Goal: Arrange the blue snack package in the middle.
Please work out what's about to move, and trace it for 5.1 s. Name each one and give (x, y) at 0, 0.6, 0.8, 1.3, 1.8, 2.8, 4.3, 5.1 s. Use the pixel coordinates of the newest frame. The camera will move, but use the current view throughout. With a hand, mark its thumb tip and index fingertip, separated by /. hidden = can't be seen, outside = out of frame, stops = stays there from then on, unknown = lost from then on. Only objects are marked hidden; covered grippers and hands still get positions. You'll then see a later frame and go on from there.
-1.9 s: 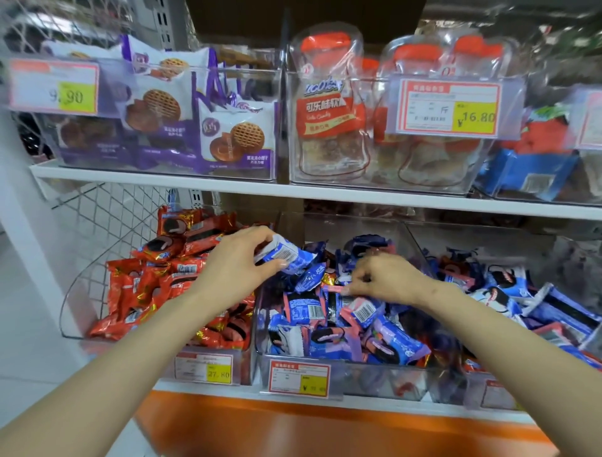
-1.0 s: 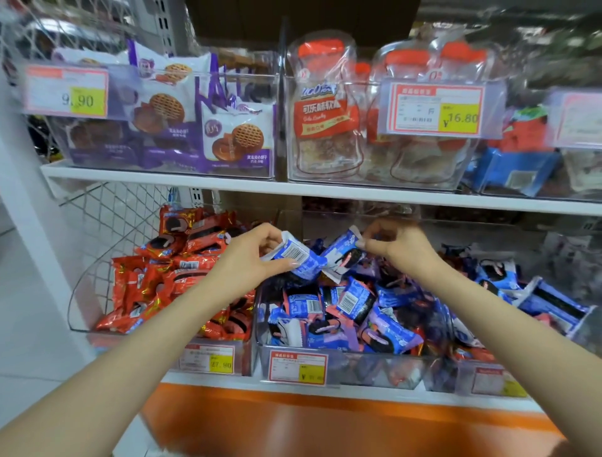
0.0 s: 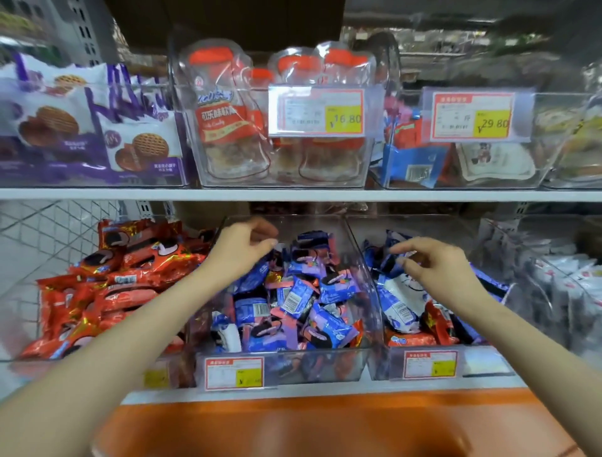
blue and pink snack packet: (306, 267) (306, 267) (306, 267) (308, 263) (261, 273) hidden hidden hidden
red snack packet: hidden hidden hidden hidden hidden (329, 277) (357, 247) (326, 262)
left hand: (274, 241)/(276, 235) (260, 278)/(254, 256) (256, 244)/(254, 239) (308, 272)/(303, 240) (256, 276)/(259, 257) (315, 273)/(309, 266) (285, 262)/(291, 248) (275, 260)/(268, 236)
right hand: (401, 258)/(390, 252) (352, 261)/(340, 260) (354, 260)/(342, 260) (349, 258)/(338, 258) (356, 257)/(345, 258) (349, 273)/(345, 267) (370, 248)/(375, 249) (335, 262)/(340, 261)

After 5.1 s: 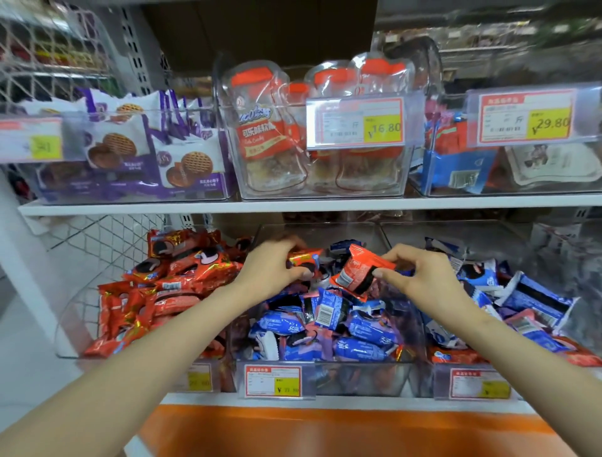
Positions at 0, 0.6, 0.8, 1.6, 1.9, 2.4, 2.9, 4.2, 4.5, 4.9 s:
red snack packet: (362, 271) (199, 290) (202, 288) (206, 279) stops
red and gold snack packet: (304, 261) (132, 284) (124, 271) hidden hidden hidden hidden hidden hidden hidden
blue and white snack packet: hidden hidden hidden hidden (319, 279) (319, 279) (319, 279) (392, 261) (398, 259) (400, 268)
left hand: (310, 268)/(303, 245) (144, 289)/(132, 261) (133, 275)/(114, 260) (201, 287)/(198, 255) (220, 274)/(219, 256) (293, 288)/(288, 273) (299, 272)/(302, 264) (339, 258)/(331, 233) (330, 238)/(328, 240) (342, 266)/(337, 247)
right hand: (372, 272)/(378, 271) (211, 283)/(222, 285) (205, 276)/(213, 272) (231, 268)/(233, 250) (331, 267)/(325, 261) (347, 282)/(340, 274) (346, 271)/(336, 270) (395, 249)/(407, 244) (401, 248)/(415, 253) (405, 257)/(412, 254)

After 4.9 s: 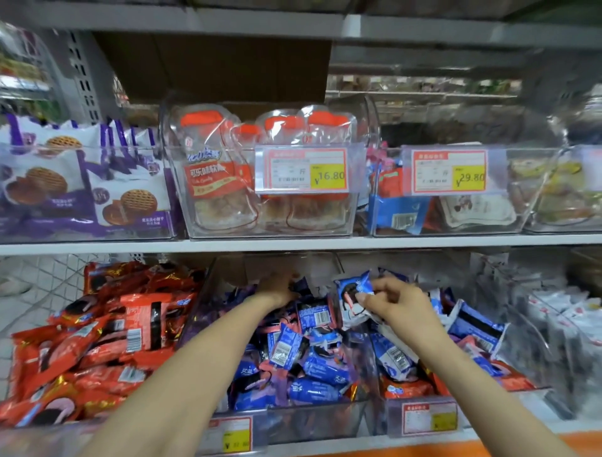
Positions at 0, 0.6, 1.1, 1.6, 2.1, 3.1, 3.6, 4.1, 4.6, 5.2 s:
blue and white snack packet: (355, 300) (346, 303) (353, 296) (470, 323) hidden hidden hidden hidden hidden hidden
blue and white snack packet: hidden hidden (298, 281) (440, 315) (443, 314) hidden hidden hidden hidden hidden
blue and white snack packet: hidden hidden hidden hidden hidden hidden hidden (325, 282) (348, 277) (416, 280)
blue and white snack packet: hidden hidden hidden hidden hidden (326, 339) (326, 339) (326, 339) (332, 335) (368, 280)
left hand: (300, 297)/(295, 277) (290, 303)/(284, 298) (295, 282)/(288, 270) (432, 320)/(438, 287) (444, 323)/(429, 296) (305, 311)/(294, 301) (310, 299)/(312, 277) (318, 292)/(318, 264) (333, 344)/(320, 326) (370, 282)/(353, 263)
right hand: (357, 291)/(364, 288) (350, 296)/(356, 293) (362, 294)/(370, 288) (475, 341)/(489, 333) (458, 349)/(451, 320) (340, 285)/(335, 281) (347, 286)/(339, 286) (325, 296)/(336, 264) (349, 281)/(355, 272) (424, 274)/(434, 266)

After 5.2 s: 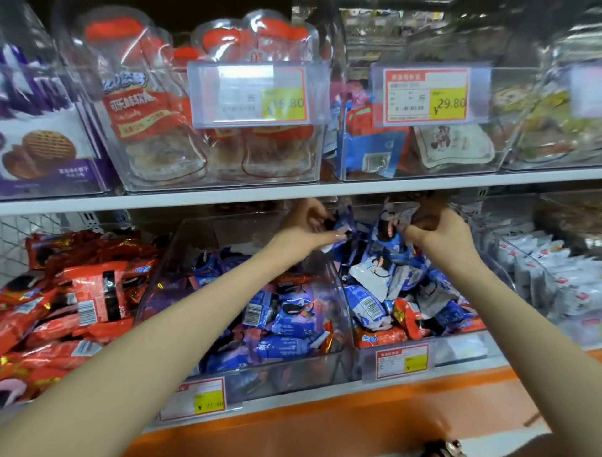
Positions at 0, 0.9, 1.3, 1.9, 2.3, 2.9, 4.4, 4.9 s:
red snack packet: (294, 280) (294, 280) (294, 280) (289, 256) (310, 233) (319, 242) (330, 241) (305, 237)
red snack packet: (325, 337) (325, 337) (325, 337) (325, 337) (325, 337) (325, 337) (325, 337) (276, 299)
left hand: (343, 236)/(325, 217) (293, 277)/(299, 261) (283, 305)/(287, 294) (290, 261)/(287, 254) (285, 301)/(288, 269) (291, 308)/(300, 267) (321, 325)/(325, 303) (270, 282)/(263, 281)
right hand: (399, 224)/(409, 215) (371, 243)/(366, 239) (327, 252)/(321, 247) (302, 255)/(305, 223) (308, 239)/(323, 242) (315, 247)/(328, 241) (324, 247)/(338, 240) (304, 243)/(315, 234)

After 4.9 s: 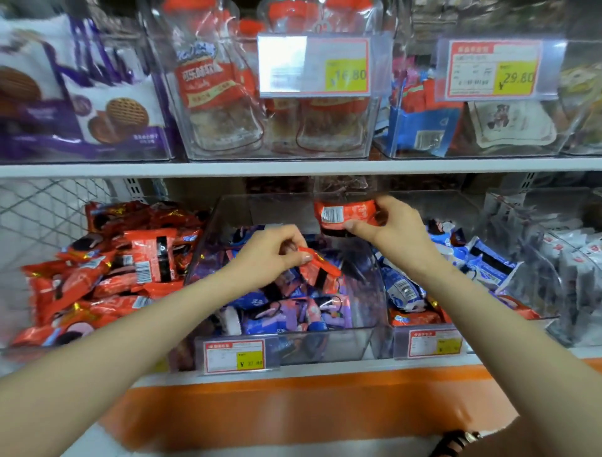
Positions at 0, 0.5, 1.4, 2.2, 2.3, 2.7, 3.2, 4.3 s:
red snack packet: (345, 216) (163, 248) (148, 240) (171, 246) stops
red snack packet: (319, 269) (85, 254) (105, 277) hidden hidden hidden hidden hidden
white and blue snack packet: (229, 321) (229, 321) (229, 321) (229, 321) (229, 321) (229, 321) (231, 321) (229, 250)
left hand: (308, 257)/(303, 255) (80, 233)/(64, 239) (126, 258)/(129, 245) (263, 304)/(264, 278) (254, 305)/(255, 274) (278, 251)/(274, 220) (224, 327)/(248, 316) (224, 241)/(220, 238)
right hand: (343, 221)/(354, 214) (165, 253)/(181, 226) (160, 254)/(181, 239) (294, 281)/(267, 269) (294, 273)/(281, 261) (309, 251)/(309, 234) (272, 306)/(264, 290) (287, 279)/(280, 247)

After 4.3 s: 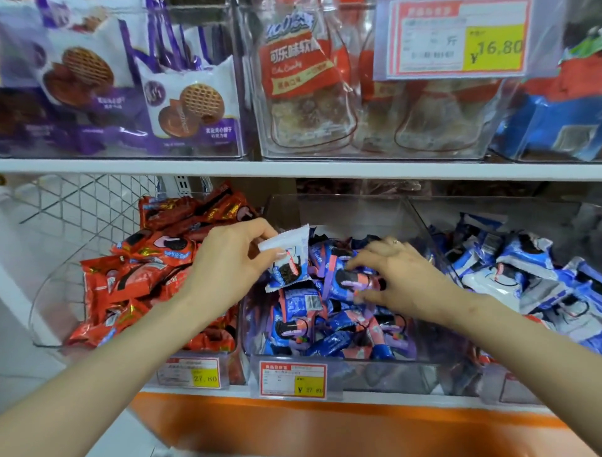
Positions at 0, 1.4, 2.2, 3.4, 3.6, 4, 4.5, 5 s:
white and blue snack packet: (287, 258) (313, 274) (489, 242) hidden hidden hidden hidden hidden
white and blue snack packet: hidden (434, 268) (540, 256) (527, 252) stops
left hand: (283, 248)/(280, 245) (289, 264)/(287, 266) (466, 238)/(471, 214) (308, 309)/(317, 280) (306, 259)/(303, 243) (279, 248)/(274, 236) (285, 262)/(286, 249) (288, 267)/(289, 256)
right hand: (347, 293)/(338, 256) (458, 265)/(473, 270) (558, 258)/(562, 235) (409, 271)/(401, 262) (397, 264)/(390, 257) (331, 344)/(291, 303) (339, 357)/(302, 338) (347, 357)/(307, 336)

